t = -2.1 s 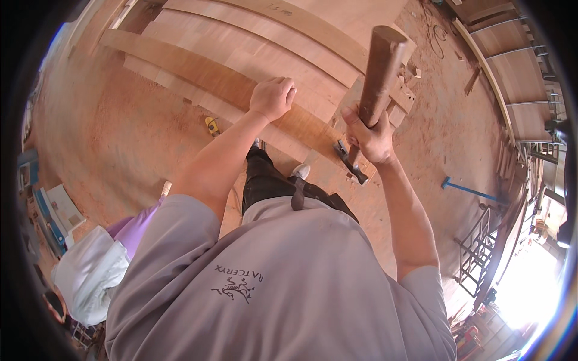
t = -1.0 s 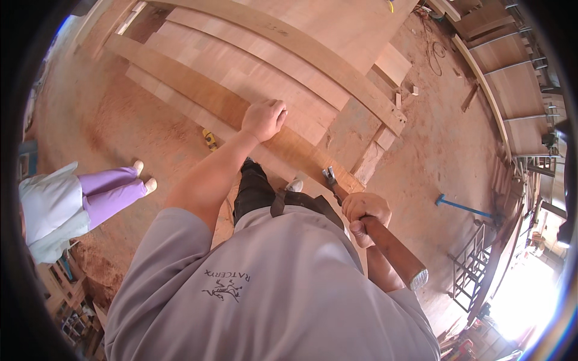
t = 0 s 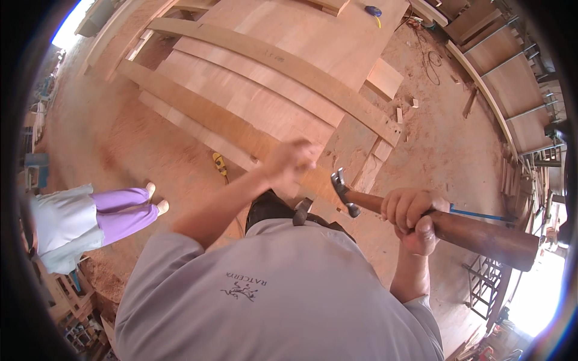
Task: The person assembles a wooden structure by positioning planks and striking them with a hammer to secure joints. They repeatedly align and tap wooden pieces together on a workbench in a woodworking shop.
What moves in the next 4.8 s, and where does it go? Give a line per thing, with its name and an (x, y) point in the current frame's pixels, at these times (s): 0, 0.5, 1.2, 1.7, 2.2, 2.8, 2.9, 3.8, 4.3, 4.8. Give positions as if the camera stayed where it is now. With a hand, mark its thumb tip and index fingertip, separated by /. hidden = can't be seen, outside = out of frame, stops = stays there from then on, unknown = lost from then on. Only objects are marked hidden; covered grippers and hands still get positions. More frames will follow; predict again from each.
claw hammer with wooden handle: (411, 215) (382, 187) (417, 103) (404, 78) (414, 110) (419, 126) (444, 141) (387, 113) (303, 91) (369, 155)
left hand: (312, 157)/(315, 145) (301, 192)/(308, 191) (340, 75)/(334, 78) (338, 80)/(332, 84) (337, 82)/(331, 86) (339, 85)/(333, 87) (338, 84)/(332, 86) (302, 130)/(309, 142) (276, 144)/(276, 151) (296, 87)/(289, 90)
right hand: (428, 228)/(412, 226) (402, 183)/(387, 201) (410, 79)/(415, 100) (394, 52)/(400, 69) (402, 97)/(402, 108) (421, 126)/(416, 136) (456, 146)/(443, 152) (434, 86)/(411, 110) (305, 66)/(314, 95) (362, 138)/(361, 155)

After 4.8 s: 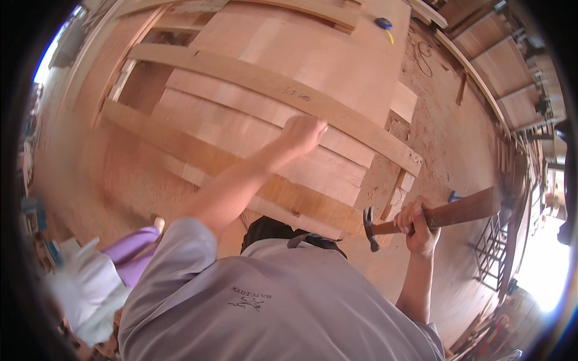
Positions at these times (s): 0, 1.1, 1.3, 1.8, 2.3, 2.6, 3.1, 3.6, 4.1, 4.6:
claw hammer with wooden handle: (420, 221) (453, 213) (443, 218) (433, 250) (425, 276) (396, 261) (384, 259) (382, 254) (378, 255) (362, 286)
long golden-brown wooden plank: (217, 162) (217, 162) (217, 162) (217, 162) (217, 162) (219, 161) (232, 178) (263, 192) (262, 184) (254, 173)
left hand: (323, 127)/(317, 131) (307, 195)/(310, 196) (325, 201)/(324, 201) (279, 163)/(275, 166) (271, 165)/(266, 165) (272, 165)/(267, 165) (265, 166)/(261, 167) (259, 161)/(255, 162) (271, 162)/(266, 163) (307, 198)/(305, 198)
right hand: (414, 205)/(412, 220) (470, 206)/(451, 201) (445, 215)/(436, 207) (444, 277)/(439, 266) (434, 255)/(435, 254) (408, 242)/(407, 239) (394, 236)/(394, 231) (392, 232)/(391, 229) (391, 231)/(390, 229) (374, 267)/(372, 267)

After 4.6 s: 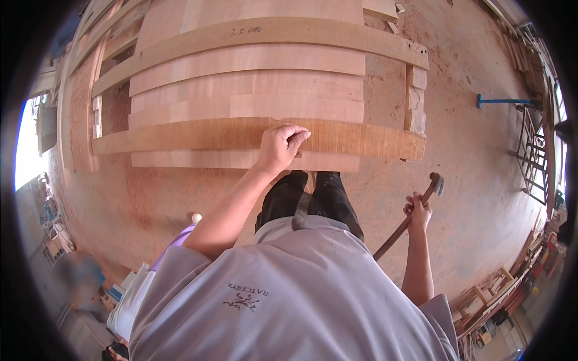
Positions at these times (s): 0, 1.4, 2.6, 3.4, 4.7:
claw hammer with wooden handle: (409, 219) (364, 191) (352, 190) (421, 187) (428, 174)
long golden-brown wooden plank: (257, 134) (257, 134) (257, 134) (265, 137) (269, 151)
left hand: (306, 133)/(305, 133) (313, 136)/(305, 135) (315, 140)/(305, 139) (279, 150)/(271, 118) (265, 152)/(248, 120)
right hand: (416, 193)/(414, 194) (356, 204)/(355, 213) (345, 199)/(354, 200) (403, 182)/(407, 189) (424, 157)/(428, 162)

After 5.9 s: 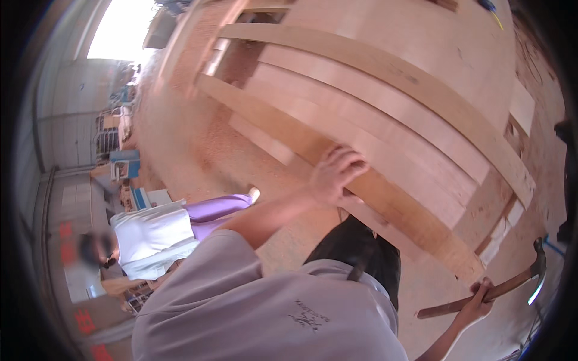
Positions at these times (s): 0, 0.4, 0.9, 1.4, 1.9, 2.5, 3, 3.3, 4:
claw hammer with wooden handle: (488, 294) (458, 248) (470, 260) (470, 262) (472, 265) stops
long golden-brown wooden plank: (321, 153) (301, 141) (285, 131) (285, 134) stops
left hand: (363, 201)/(365, 165) (349, 196)/(352, 162) (234, 107)/(236, 106) stops
right hand: (485, 280)/(483, 280) (444, 240)/(460, 243) (459, 252)/(473, 253) (460, 254)/(476, 257) (461, 257)/(478, 257) stops

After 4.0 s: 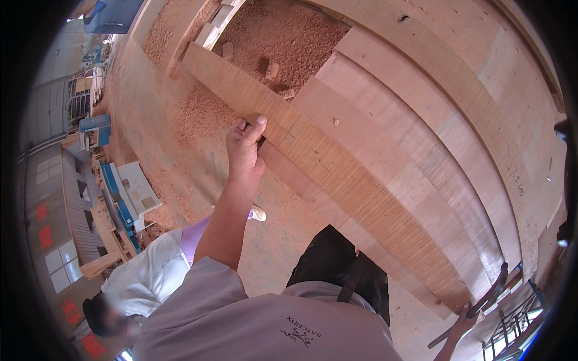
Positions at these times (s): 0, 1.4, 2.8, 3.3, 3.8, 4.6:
claw hammer with wooden handle: (472, 311) (472, 302) (421, 336) (424, 332) stops
long golden-brown wooden plank: (337, 171) (395, 227) (435, 272) stops
left hand: (262, 118)/(260, 112) (245, 106)/(244, 108) (414, 279)/(440, 251) stops
right hand: (467, 305)/(476, 304) (464, 297)/(468, 303) (419, 341)/(431, 335) (423, 338)/(435, 331) stops

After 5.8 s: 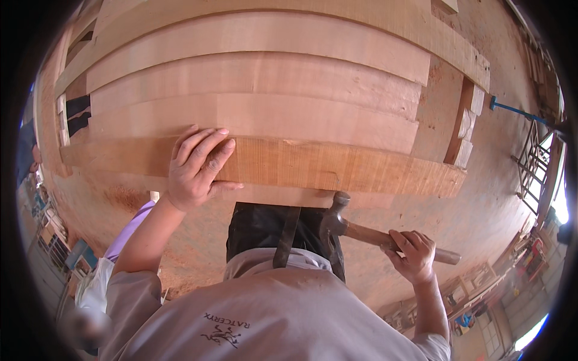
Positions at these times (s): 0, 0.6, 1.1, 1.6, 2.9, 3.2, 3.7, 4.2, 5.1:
claw hammer with wooden handle: (379, 239) (334, 224) (241, 145) (248, 148) (230, 136) (232, 194) (356, 264) (386, 265) (387, 264)
long golden-brown wooden plank: (262, 161) (142, 159) (128, 152) (132, 152) (131, 154) (172, 154) (241, 158) (227, 169) (227, 169)
left hand: (240, 187)/(232, 141) (237, 194)/(224, 149) (96, 164)/(99, 164) (97, 158)/(103, 154) (99, 166)/(104, 167) (123, 178)/(119, 173) (271, 153)/(274, 141) (286, 150)/(302, 124) unknown
right hand: (387, 248)/(393, 233) (315, 243)/(325, 233) (226, 172)/(241, 154) (232, 169)/(246, 155) (222, 164)/(242, 157) (237, 216)/(245, 203) (330, 272)/(330, 273) (358, 283)/(362, 273) (364, 283)/(364, 269)

